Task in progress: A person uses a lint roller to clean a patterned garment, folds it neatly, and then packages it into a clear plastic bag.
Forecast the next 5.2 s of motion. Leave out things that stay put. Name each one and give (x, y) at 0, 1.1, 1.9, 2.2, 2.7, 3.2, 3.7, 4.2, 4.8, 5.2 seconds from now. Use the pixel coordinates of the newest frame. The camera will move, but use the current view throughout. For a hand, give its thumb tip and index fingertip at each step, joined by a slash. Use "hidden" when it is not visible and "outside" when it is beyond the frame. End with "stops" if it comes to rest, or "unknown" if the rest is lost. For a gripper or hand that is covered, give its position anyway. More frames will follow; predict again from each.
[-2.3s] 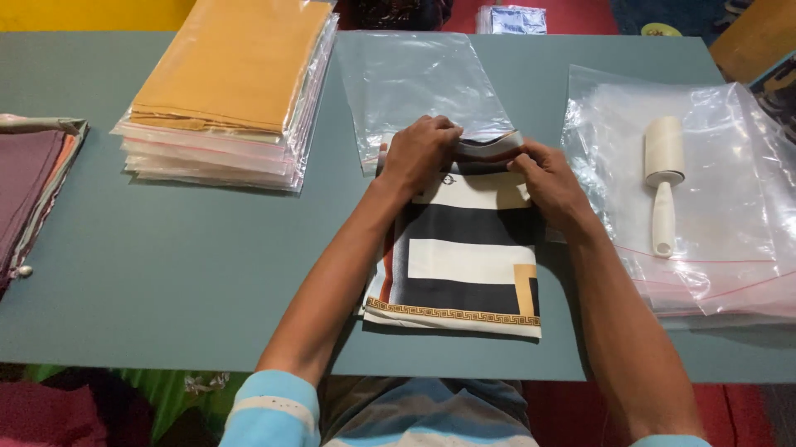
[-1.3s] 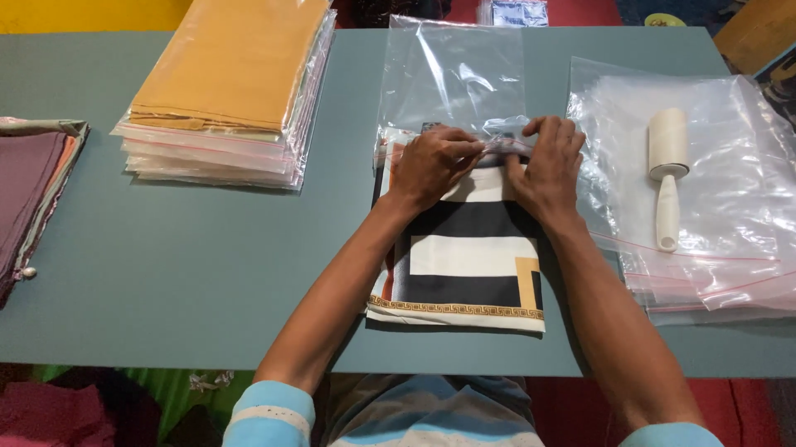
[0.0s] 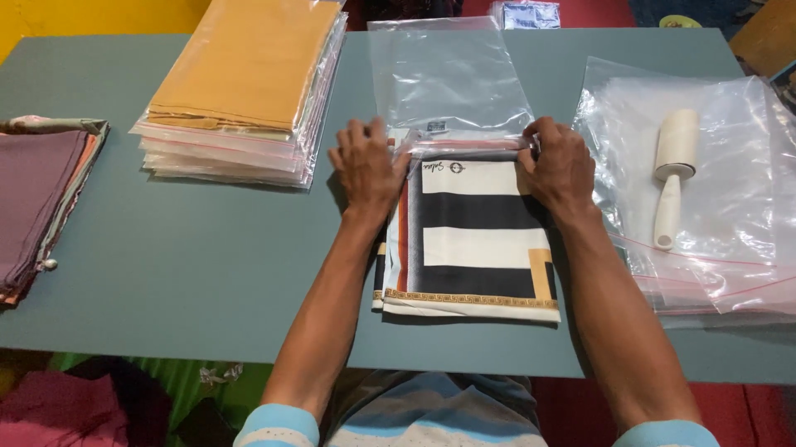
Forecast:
folded patterned garment: (468, 226) (454, 237) (461, 232) (459, 232) (459, 233) (460, 223) (464, 216) (466, 228) (461, 219) (458, 218)
clear plastic zip bag: (448, 84) (461, 89) (465, 86) (461, 89) (459, 92) (465, 88) (469, 88) (462, 93) (455, 104) (447, 103)
left hand: (404, 151)/(385, 130) (404, 168)/(384, 145) (409, 145)/(391, 140) (409, 146)/(392, 147) (410, 164)/(394, 149) (413, 154)/(396, 147) (404, 159)/(394, 140) (394, 155)/(386, 155) (417, 179)/(431, 173) (420, 186)/(428, 178)
right hand: (528, 149)/(531, 137) (525, 159)/(548, 141) (522, 153)/(560, 124) (516, 156)/(560, 126) (519, 170)/(552, 134) (525, 164)/(556, 132) (517, 162)/(549, 131) (503, 184)/(545, 131) (403, 233)/(411, 205) (408, 246)/(414, 215)

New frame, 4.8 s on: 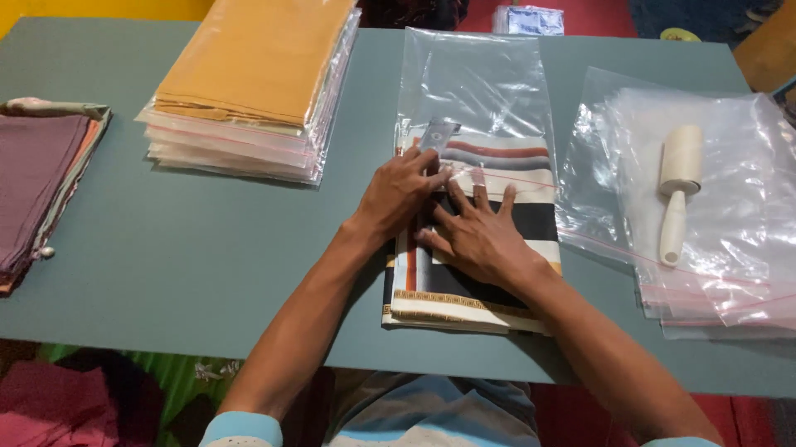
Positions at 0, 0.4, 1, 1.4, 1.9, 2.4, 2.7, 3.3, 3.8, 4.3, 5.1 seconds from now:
folded patterned garment: (475, 223) (474, 223) (477, 227) (477, 227) (475, 217) (478, 216) (478, 208) (473, 191) (470, 189) (467, 178) (458, 216)
clear plastic zip bag: (475, 108) (468, 107) (470, 108) (469, 109) (467, 106) (464, 109) (471, 108) (475, 104) (473, 103) (471, 100) (447, 119)
left hand: (433, 182)/(447, 176) (435, 189)/(445, 181) (436, 191)/(444, 187) (430, 185)/(442, 187) (437, 189)/(444, 188) (496, 185)/(496, 189) (488, 198)/(506, 187) (484, 213)/(503, 190) (440, 187)/(446, 175) (440, 195)/(438, 180) (464, 198)/(478, 186)
right hand: (418, 235)/(425, 207) (424, 249)/(428, 218) (408, 311)/(399, 241) (404, 316)/(373, 274) (401, 320)/(387, 254) (463, 309)/(425, 277) (469, 295)/(427, 270) (463, 277)/(424, 258) (445, 275)/(411, 249) (455, 256)/(419, 231) (448, 253)/(455, 227)

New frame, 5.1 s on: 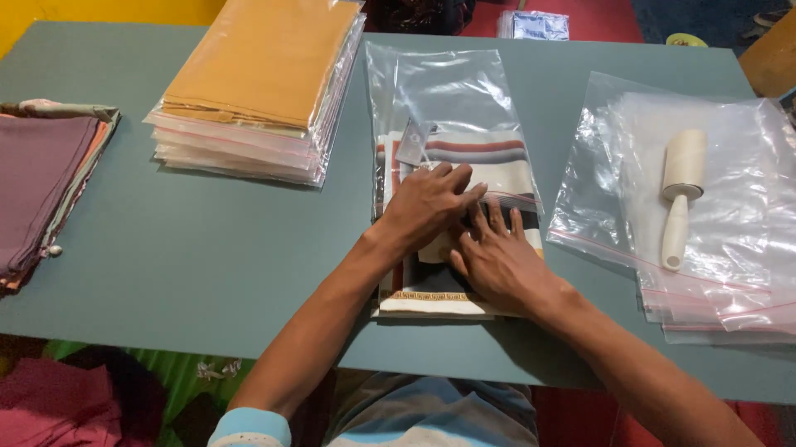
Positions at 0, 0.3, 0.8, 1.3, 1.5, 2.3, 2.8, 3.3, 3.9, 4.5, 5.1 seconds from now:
folded patterned garment: (458, 219) (456, 203) (455, 220) (461, 218) (459, 217) (472, 215) (462, 207) (458, 197) (456, 169) (455, 166) (453, 156)
left hand: (464, 200)/(478, 189) (470, 205)/(482, 190) (460, 197)/(466, 193) (484, 181)/(489, 182) (484, 190)/(489, 192) (451, 212)/(461, 196) (424, 208)/(441, 187) (420, 210)/(441, 179) (424, 212)/(440, 182) (473, 208)/(484, 185) (474, 204)/(491, 189)
right hand: (448, 255)/(455, 229) (453, 242)/(464, 222) (490, 242)/(484, 225) (524, 209)/(548, 156) (525, 209)/(545, 160) (482, 259)/(477, 248) (419, 300)/(409, 239) (426, 297)/(403, 250) (431, 251)/(417, 230) (473, 262)/(441, 240) (457, 254)/(452, 242)

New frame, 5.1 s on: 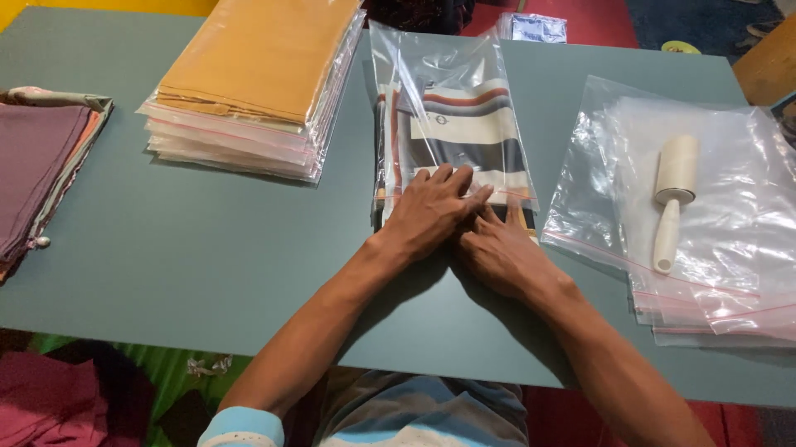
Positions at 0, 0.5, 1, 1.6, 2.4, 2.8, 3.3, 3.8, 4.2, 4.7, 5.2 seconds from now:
folded patterned garment: (453, 154) (448, 146) (449, 124) (451, 117) (457, 124) (459, 127) (457, 125) (448, 132) (445, 137) stops
clear plastic zip bag: (448, 115) (444, 120) (449, 120) (451, 122) (453, 130) (456, 135) (454, 134) (445, 139) (445, 144) stops
left hand: (473, 203)/(490, 188) (461, 189)/(477, 171) (465, 191)/(483, 182) (472, 201)/(486, 185) (420, 167)/(413, 164) (397, 152)/(391, 136) (466, 196)/(467, 185) (469, 220)/(485, 200) (473, 223)/(486, 205) (464, 230)/(471, 200) (382, 155)/(379, 134)
right hand: (455, 252)/(450, 240) (451, 244)/(449, 231) (443, 213)/(449, 190) (434, 232)/(439, 215) (508, 208)/(510, 208) (464, 232)/(456, 219) (433, 210)/(430, 186) (431, 169)/(408, 140) (444, 161)/(417, 131) (428, 172)/(413, 139) (384, 211)/(389, 166)

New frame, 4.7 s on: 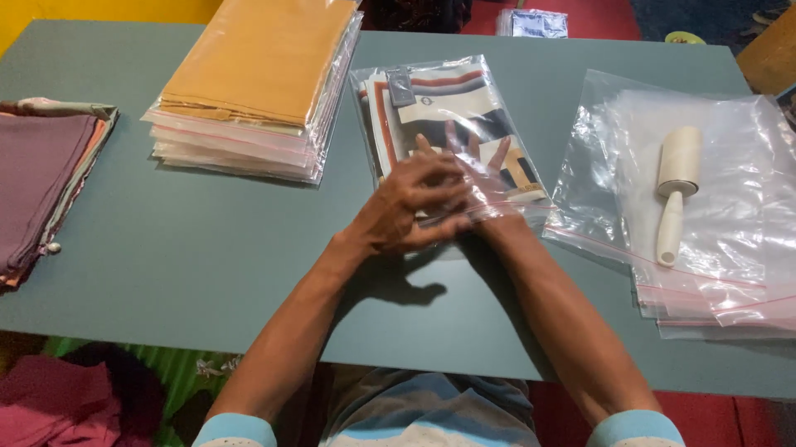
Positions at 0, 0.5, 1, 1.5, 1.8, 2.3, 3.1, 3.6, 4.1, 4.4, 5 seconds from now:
folded patterned garment: (448, 134) (447, 138) (444, 136) (440, 140) (436, 135) (444, 151) (445, 222) (452, 220) (450, 210) (446, 169) (447, 136)
clear plastic zip bag: (448, 142) (447, 146) (445, 144) (441, 147) (437, 141) (445, 157) (446, 232) (451, 229) (450, 222) (445, 179) (449, 142)
left hand: (465, 228)/(472, 199) (382, 156)/(380, 135) (393, 152)/(391, 129) (414, 154)/(408, 131) (448, 197)/(420, 150) (441, 193)/(426, 151) (437, 177)/(422, 143) (448, 189)/(420, 138) (401, 134)/(389, 121) (386, 142)/(386, 144) (414, 165)/(408, 147)
right hand: (429, 171)/(413, 138) (385, 211)/(390, 166) (399, 230)/(403, 187) (470, 201)/(465, 189) (457, 199)/(461, 163) (459, 189)/(469, 154) (457, 178)/(470, 137) (443, 182)/(460, 144) (445, 240)/(459, 237) (441, 221)/(441, 194) (447, 203)/(443, 182)

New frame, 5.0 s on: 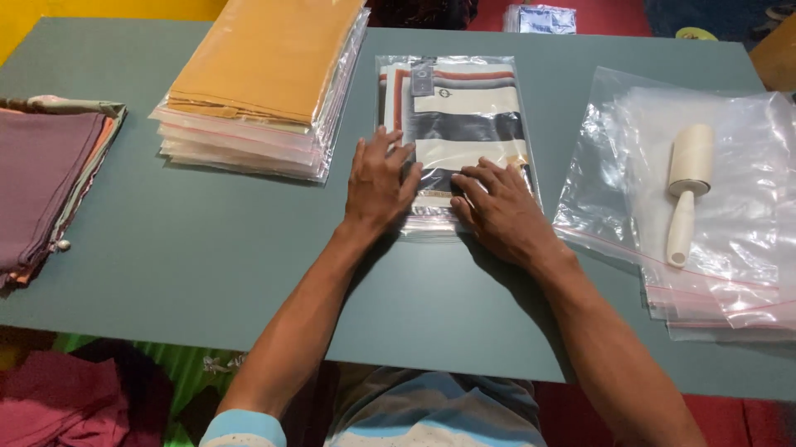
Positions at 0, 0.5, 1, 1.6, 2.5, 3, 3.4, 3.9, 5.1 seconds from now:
folded patterned garment: (453, 134) (456, 123) (459, 125) (454, 125) (454, 125) (454, 125) (454, 125) (454, 125) (457, 215)
clear plastic zip bag: (454, 140) (456, 128) (458, 130) (456, 131) (452, 129) (452, 128) (452, 128) (453, 128) (454, 224)
left hand: (419, 163)/(412, 145) (454, 177)/(422, 138) (457, 190)/(421, 140) (455, 191)/(421, 140) (485, 230)/(484, 219) (479, 223)/(462, 220) (475, 224)/(462, 220) (455, 222)/(441, 222) (385, 151)/(382, 142)
right hand: (452, 201)/(448, 181) (474, 191)/(476, 154) (504, 243)/(500, 221) (508, 239)/(512, 218) (497, 245)/(496, 225) (496, 242)/(493, 225) (498, 243)/(481, 219) (505, 242)/(492, 223) (533, 174)/(543, 159)

